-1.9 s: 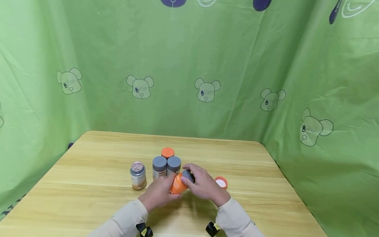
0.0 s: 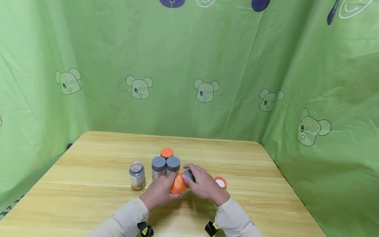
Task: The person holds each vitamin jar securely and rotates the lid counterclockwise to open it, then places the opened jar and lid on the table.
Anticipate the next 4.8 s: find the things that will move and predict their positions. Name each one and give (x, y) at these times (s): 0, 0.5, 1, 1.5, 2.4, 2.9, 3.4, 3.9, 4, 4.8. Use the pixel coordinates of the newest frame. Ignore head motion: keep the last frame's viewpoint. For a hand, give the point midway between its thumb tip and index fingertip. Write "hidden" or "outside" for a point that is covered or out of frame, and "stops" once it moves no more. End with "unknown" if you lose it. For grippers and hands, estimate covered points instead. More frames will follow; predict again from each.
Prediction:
orange vitamin jar with foil seal: (179, 184) (180, 185) (179, 184) (180, 184) (179, 184) (179, 184) (178, 183) (175, 183) (174, 184) (157, 185)
gray lid with orange inner rim: (189, 176) (189, 176) (190, 176) (189, 175) (189, 175) (188, 175) (189, 175) (193, 172) (195, 172) (203, 172)
left hand: (190, 185) (190, 186) (189, 185) (189, 186) (189, 185) (189, 185) (188, 184) (185, 182) (184, 184) (169, 183)
right hand: (191, 171) (192, 172) (192, 172) (193, 172) (191, 169) (190, 171) (192, 172) (196, 169) (198, 168) (212, 174)

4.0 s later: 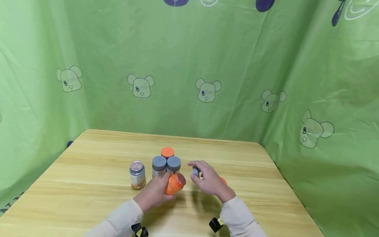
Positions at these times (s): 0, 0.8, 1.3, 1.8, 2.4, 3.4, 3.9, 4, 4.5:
orange vitamin jar with foil seal: (175, 184) (158, 185) (151, 183) (148, 178) (146, 176) (144, 170) stops
gray lid with orange inner rim: (196, 172) (204, 172) (204, 172) (207, 173) stops
gray vitamin jar with foil seal: (137, 176) (137, 176) (135, 169) (132, 166) (129, 163) (130, 167) stops
gray vitamin jar with white label: (174, 169) (174, 169) (174, 169) (174, 169) (174, 169) (174, 169) (171, 172) (172, 172) (178, 177)
gray lid with orange inner rim: (174, 161) (174, 161) (174, 161) (174, 161) (174, 161) (174, 161) (174, 162) (175, 162) (179, 166)
left hand: (184, 185) (169, 183) (162, 180) (159, 175) (156, 172) (167, 164) (173, 177) (174, 178) (177, 181)
right hand: (199, 169) (213, 174) (214, 175) (218, 176) (218, 178) (189, 164) (182, 166) (183, 165) (186, 165)

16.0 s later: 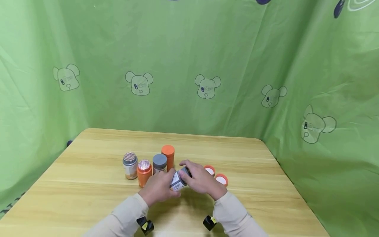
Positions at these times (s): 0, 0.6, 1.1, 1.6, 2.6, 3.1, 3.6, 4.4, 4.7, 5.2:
gray vitamin jar with white label: (178, 181) (179, 181) (179, 181) (177, 180) (176, 179) (175, 180) (174, 180) (172, 182) (170, 182) (165, 181)
gray lid with orange inner rim: (186, 172) (187, 171) (188, 171) (196, 165) (211, 162) (217, 162) (222, 166) stops
left hand: (188, 184) (188, 184) (187, 184) (187, 183) (187, 181) (185, 181) (185, 181) (183, 179) (181, 178) (173, 177)
right hand: (188, 168) (189, 167) (191, 167) (199, 162) (220, 163) (226, 164) (231, 168) (230, 170) (227, 165) (195, 155)

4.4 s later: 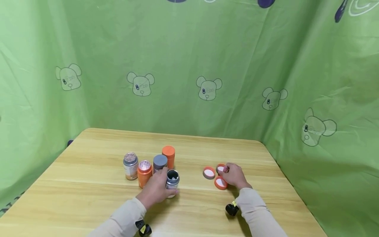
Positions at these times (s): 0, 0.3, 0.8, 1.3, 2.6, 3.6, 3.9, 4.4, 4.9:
gray vitamin jar with white label: (172, 183) (171, 183) (166, 181) (163, 181) (158, 174) stops
orange jar with orange lid: (169, 157) (169, 157) (169, 157) (169, 157) (185, 170) (187, 177) stops
left hand: (184, 180) (182, 179) (174, 178) (170, 178) (191, 174) (194, 180) stops
right hand: (230, 172) (227, 166) (195, 156) (178, 155) (194, 160) (193, 166) stops

